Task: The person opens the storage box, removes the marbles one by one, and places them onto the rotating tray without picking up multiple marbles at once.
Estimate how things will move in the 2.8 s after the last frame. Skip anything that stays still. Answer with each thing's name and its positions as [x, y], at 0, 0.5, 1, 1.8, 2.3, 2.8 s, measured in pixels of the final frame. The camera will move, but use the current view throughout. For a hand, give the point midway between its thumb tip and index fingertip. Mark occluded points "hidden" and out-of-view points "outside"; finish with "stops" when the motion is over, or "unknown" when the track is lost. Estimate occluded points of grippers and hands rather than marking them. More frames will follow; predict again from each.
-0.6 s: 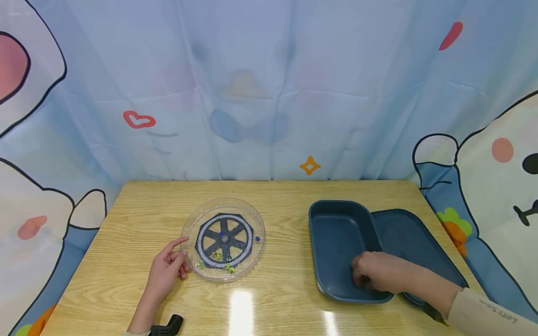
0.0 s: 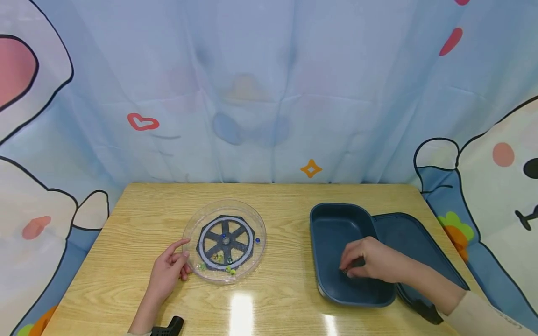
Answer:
small dark glass marble: [344, 272] [312, 243] [282, 233] [265, 231] [252, 228] [240, 260]
right hand: [356, 270] [325, 242] [297, 232] [280, 230] [267, 228] unknown

